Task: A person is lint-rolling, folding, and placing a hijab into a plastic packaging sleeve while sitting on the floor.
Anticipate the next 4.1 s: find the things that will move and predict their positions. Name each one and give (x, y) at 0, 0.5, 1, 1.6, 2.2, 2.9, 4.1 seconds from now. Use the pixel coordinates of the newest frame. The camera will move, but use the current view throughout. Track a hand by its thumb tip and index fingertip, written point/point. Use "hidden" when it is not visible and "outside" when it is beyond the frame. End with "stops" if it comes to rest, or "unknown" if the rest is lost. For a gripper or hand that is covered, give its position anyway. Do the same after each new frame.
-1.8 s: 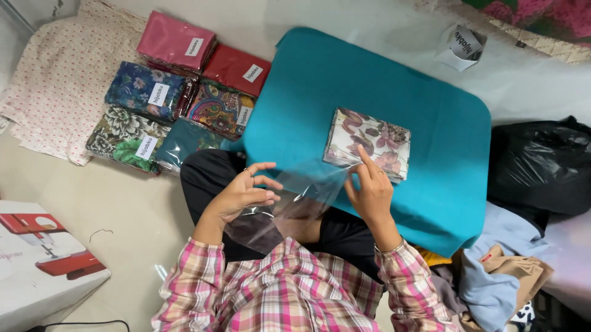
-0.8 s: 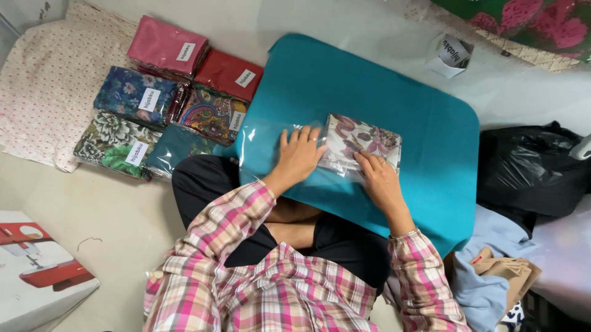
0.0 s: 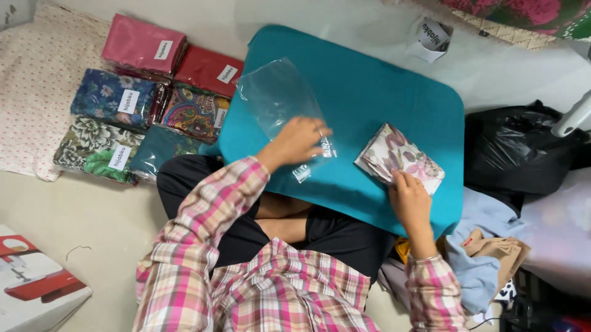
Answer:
folded white floral hijab: (399, 162) (402, 162) (400, 161) (401, 156) (403, 160) (358, 190) (339, 172)
clear plastic sleeve: (284, 115) (287, 104) (285, 107) (287, 105) (288, 109) (303, 118) (296, 119)
left hand: (324, 152)/(329, 133) (312, 152)/(312, 150) (302, 154)/(301, 153) (306, 151)/(309, 144) (290, 151)/(301, 155) (316, 163)/(329, 151) (320, 154)/(273, 137)
right hand: (393, 187)/(393, 172) (390, 188)/(393, 171) (389, 187)/(392, 169) (396, 174)/(399, 167) (402, 168)/(403, 157) (363, 199)/(370, 194) (340, 183)/(349, 182)

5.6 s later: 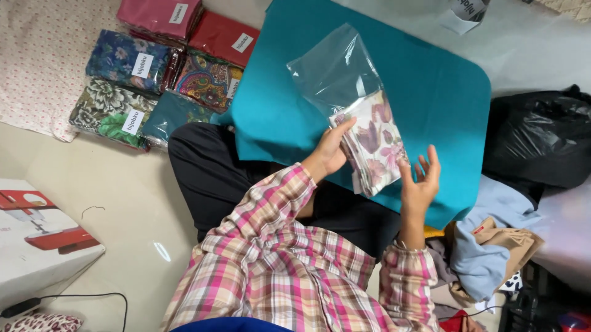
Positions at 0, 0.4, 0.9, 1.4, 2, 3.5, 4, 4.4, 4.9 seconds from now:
folded white floral hijab: (370, 143) (392, 156) (382, 162) (372, 173) (369, 170) (339, 143) (359, 200) (361, 198) (365, 124)
clear plastic sleeve: (340, 83) (372, 86) (364, 128) (362, 144) (368, 164) (344, 155) (374, 197) (378, 189) (364, 133)
left hand: (358, 117)/(360, 120) (379, 132)/(379, 133) (386, 166)/(377, 165) (362, 166)/(354, 171) (375, 196)/(370, 188) (350, 183)/(357, 174) (362, 194)/(374, 181) (369, 171)/(381, 166) (337, 166)/(344, 159)
right hand: (399, 162)/(432, 146) (401, 185)/(405, 169) (390, 183)/(396, 175) (380, 194)/(387, 187) (379, 195)/(385, 185) (431, 223)/(432, 197) (432, 204)/(428, 198) (447, 172)/(441, 166) (392, 185)/(383, 180)

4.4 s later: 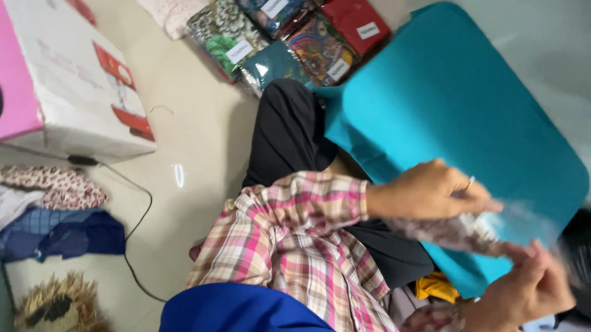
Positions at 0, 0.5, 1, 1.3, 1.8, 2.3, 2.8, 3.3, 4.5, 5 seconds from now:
folded white floral hijab: (448, 231) (460, 164) (462, 153) (459, 155) (461, 157) (472, 110) (417, 132) (412, 135) stops
clear plastic sleeve: (466, 231) (452, 172) (449, 166) (446, 167) (448, 167) (471, 114) (426, 143) (422, 146) (422, 146) (413, 140)
white hijabku label card: hidden hidden hidden hidden hidden hidden hidden hidden (500, 211) (468, 240)
left hand: (491, 211)/(494, 212) (411, 187)/(419, 184) (406, 190)/(419, 184) (407, 191)/(416, 185) (413, 183)/(418, 179) (546, 30)/(543, 48) (482, 162)/(503, 132) (440, 156)/(459, 118) (436, 158)/(448, 126) (437, 206)/(442, 202)
right hand: (542, 251)/(529, 241) (454, 232)/(449, 223) (441, 136)/(461, 118) (434, 137)/(455, 118) (443, 223)/(457, 208) (512, 216)/(511, 209) (563, 210)/(567, 204) outside (497, 211)/(513, 204) (470, 242)/(477, 236)

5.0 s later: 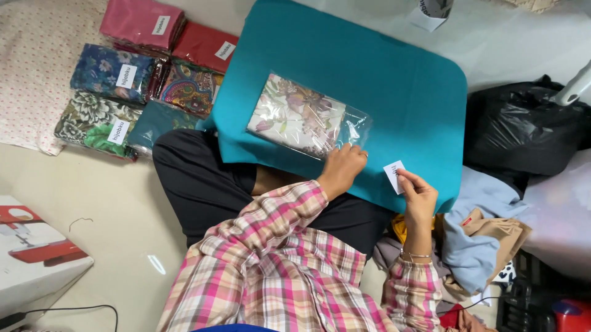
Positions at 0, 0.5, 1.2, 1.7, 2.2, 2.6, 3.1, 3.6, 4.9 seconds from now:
folded white floral hijab: (296, 116) (296, 116) (304, 131) (304, 132) (304, 133) (303, 132) (307, 135) (307, 135) (344, 130)
clear plastic sleeve: (309, 120) (314, 129) (317, 137) (316, 139) (316, 140) (315, 140) (317, 143) (316, 144) (374, 125)
white hijabku label card: (396, 176) (360, 152) (330, 147) (322, 146) (314, 146) (300, 128) (304, 129) (294, 113) hidden
left hand: (359, 163)/(360, 158) (366, 178)/(362, 179) (360, 192)/(356, 195) (358, 192)/(357, 198) (358, 195)/(356, 202) (360, 196)/(357, 202) (356, 195)/(355, 200) (360, 201)/(358, 204) (388, 127)/(388, 108)
right hand: (398, 177)/(401, 169) (365, 164)/(368, 152) (335, 159)/(336, 157) (331, 159)/(327, 147) (325, 169)/(317, 149) (309, 154)/(301, 130) (315, 160)/(308, 134) (306, 145)/(298, 124) (405, 187)/(433, 149)

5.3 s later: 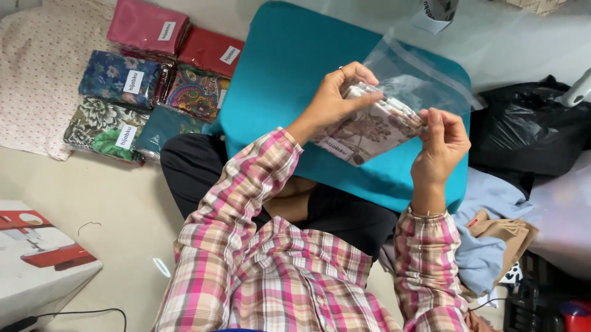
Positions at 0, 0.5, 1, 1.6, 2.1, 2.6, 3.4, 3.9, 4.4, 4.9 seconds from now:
folded white floral hijab: (369, 124) (370, 117) (366, 123) (367, 121) (365, 126) (338, 129) (341, 124) stops
clear plastic sleeve: (388, 103) (383, 96) (375, 102) (369, 114) (365, 126) (338, 127) (340, 123) stops
left hand: (382, 96)/(373, 88) (361, 64)/(366, 61) (352, 71)/(346, 52) (352, 129)/(354, 82) (345, 122)/(345, 110) (335, 103)/(321, 102) (345, 107)/(341, 86) (348, 109)/(342, 87) (347, 101)/(341, 81) (353, 110)/(346, 88)
right hand: (434, 111)/(430, 117) (442, 101)/(430, 101) (429, 107)/(429, 103) (393, 147)/(418, 114) (394, 131)/(406, 119) (367, 103)/(385, 83) (333, 116)/(337, 94) (335, 115)/(337, 94) (342, 108)/(342, 88) (340, 119)/(344, 99)

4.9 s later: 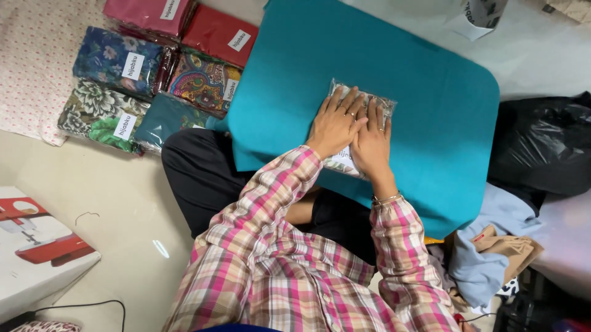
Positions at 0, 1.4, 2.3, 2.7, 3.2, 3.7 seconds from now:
folded white floral hijab: (356, 129) (398, 118) (184, 96) (91, 118) (182, 120) (173, 125)
clear plastic sleeve: (356, 127) (398, 118) (184, 96) (91, 118) (182, 120) (173, 125)
white hijabku label card: (344, 157) hidden (194, 139) (132, 141) hidden hidden
left hand: (369, 119)/(364, 93) (376, 113)/(384, 92) (150, 94)/(163, 103) (60, 120)/(61, 118) (169, 125)/(167, 132) (188, 127)/(166, 113)
right hand: (353, 126)/(360, 104) (413, 124)/(436, 116) (357, 169)/(359, 158) (355, 168)/(356, 154) stops

